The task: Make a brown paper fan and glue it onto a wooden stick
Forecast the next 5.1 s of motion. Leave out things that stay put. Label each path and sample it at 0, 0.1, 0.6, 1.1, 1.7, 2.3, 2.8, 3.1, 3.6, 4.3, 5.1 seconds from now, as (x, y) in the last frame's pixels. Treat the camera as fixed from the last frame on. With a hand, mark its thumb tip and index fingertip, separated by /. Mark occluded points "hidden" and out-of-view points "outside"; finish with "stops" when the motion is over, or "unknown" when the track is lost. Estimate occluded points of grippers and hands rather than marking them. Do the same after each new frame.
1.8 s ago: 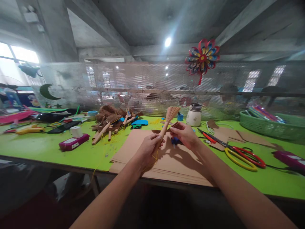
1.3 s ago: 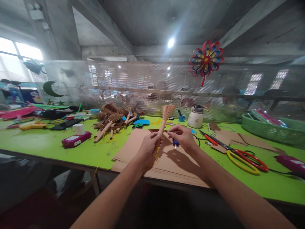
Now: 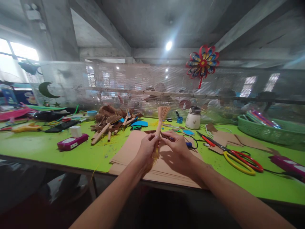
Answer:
brown paper fan on a stick with yellow string: (160, 125) (160, 125) (159, 125) (160, 125) (161, 125) (161, 124) (161, 124) (161, 125) (162, 125) (160, 125) (154, 122)
left hand: (161, 137)/(161, 137) (161, 137)/(161, 137) (161, 136)/(160, 137) (161, 137)/(161, 137) (162, 137)/(162, 137) (161, 137)/(161, 136) (162, 137)/(161, 136) (162, 138)/(161, 136) (162, 139)/(161, 136) (161, 137)/(161, 136) (156, 135)/(154, 134)

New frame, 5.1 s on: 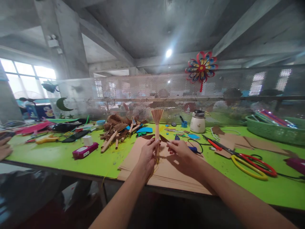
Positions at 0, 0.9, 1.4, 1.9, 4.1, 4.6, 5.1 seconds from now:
brown paper fan on a stick with yellow string: (157, 128) (152, 132) (149, 137) (160, 127) (150, 138) stops
small blue paper square: (193, 136) (193, 136) (193, 136) (193, 136) (198, 126) (195, 122) (187, 131)
left hand: (161, 141)/(158, 139) (154, 139)/(153, 140) (150, 139)/(148, 141) (157, 132)/(157, 134) (149, 142)/(146, 147) (146, 139)/(144, 145) (138, 132)/(138, 135)
right hand: (168, 148)/(169, 148) (170, 149)/(170, 153) (170, 153)/(168, 156) (166, 156)/(160, 145) (202, 125)/(201, 128) (200, 123)/(200, 124) (193, 132)/(191, 129)

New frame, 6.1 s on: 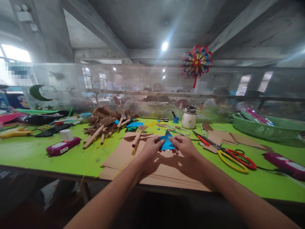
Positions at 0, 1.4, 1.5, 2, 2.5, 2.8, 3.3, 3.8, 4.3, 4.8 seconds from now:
small blue paper square: (167, 142) (172, 159) (173, 160) (174, 159) (173, 159) (173, 158) (173, 157) (172, 152) (169, 144) (167, 146)
left hand: (168, 141)/(167, 144) (175, 151)/(167, 158) (176, 152)/(168, 158) (173, 153)/(170, 158) (173, 150)/(169, 157) (173, 154)/(169, 156) (169, 156)/(170, 156) (170, 151)/(168, 151) (169, 142)/(174, 145) (168, 143)/(169, 143)
right hand: (170, 138)/(171, 145) (201, 120)/(197, 127) (207, 119)/(205, 121) (194, 123)/(192, 125) (183, 130)/(181, 136) (179, 133)/(180, 140) (176, 137)/(180, 145) (172, 145)/(176, 149) (175, 139)/(174, 144) (176, 153)/(167, 145)

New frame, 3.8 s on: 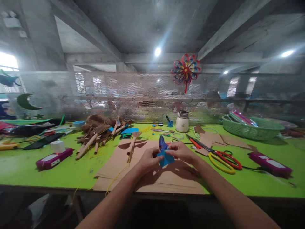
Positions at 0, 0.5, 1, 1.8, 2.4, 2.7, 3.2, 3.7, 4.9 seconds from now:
small blue paper square: (166, 158) (162, 150) (161, 153) (163, 152) (162, 149) (161, 148) (161, 149) stops
left hand: (164, 157)/(162, 158) (162, 149)/(167, 151) (161, 150)/(163, 150) (164, 153)/(168, 150) (160, 148)/(164, 147) (159, 148)/(162, 146) (156, 145)/(161, 146) (155, 145)/(162, 145) (160, 150)/(163, 145)
right hand: (166, 152)/(169, 155) (168, 146)/(168, 150) (168, 160)/(161, 152) (167, 158)/(165, 155) (169, 155)/(167, 152) (167, 156)/(166, 152) stops

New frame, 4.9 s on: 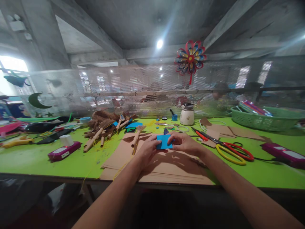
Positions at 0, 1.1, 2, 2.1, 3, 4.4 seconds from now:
left hand: (163, 141)/(166, 137) (162, 139)/(165, 138) (162, 139)/(164, 138) (162, 139)/(164, 138) (164, 140)/(167, 140) (167, 142)/(162, 149)
right hand: (171, 149)/(169, 145) (171, 145)/(167, 144) (174, 145)/(167, 142) (175, 143)/(168, 135) (171, 141)/(168, 132) (171, 142)/(168, 133)

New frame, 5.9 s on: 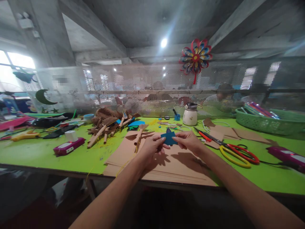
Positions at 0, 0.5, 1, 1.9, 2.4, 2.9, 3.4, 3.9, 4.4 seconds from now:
left hand: (166, 138)/(168, 142) (166, 138)/(168, 140) (165, 138)/(161, 145) (166, 140)/(160, 146) (165, 136)/(166, 142) (168, 141)/(167, 142) (164, 138)/(163, 137) stops
right hand: (173, 138)/(172, 140) (173, 140)/(173, 143) (172, 139)/(176, 145) (172, 141)/(174, 143) (172, 142)/(171, 142) (174, 140)/(169, 133) (170, 146)/(168, 141) (171, 143)/(170, 143) (171, 145)/(169, 144)

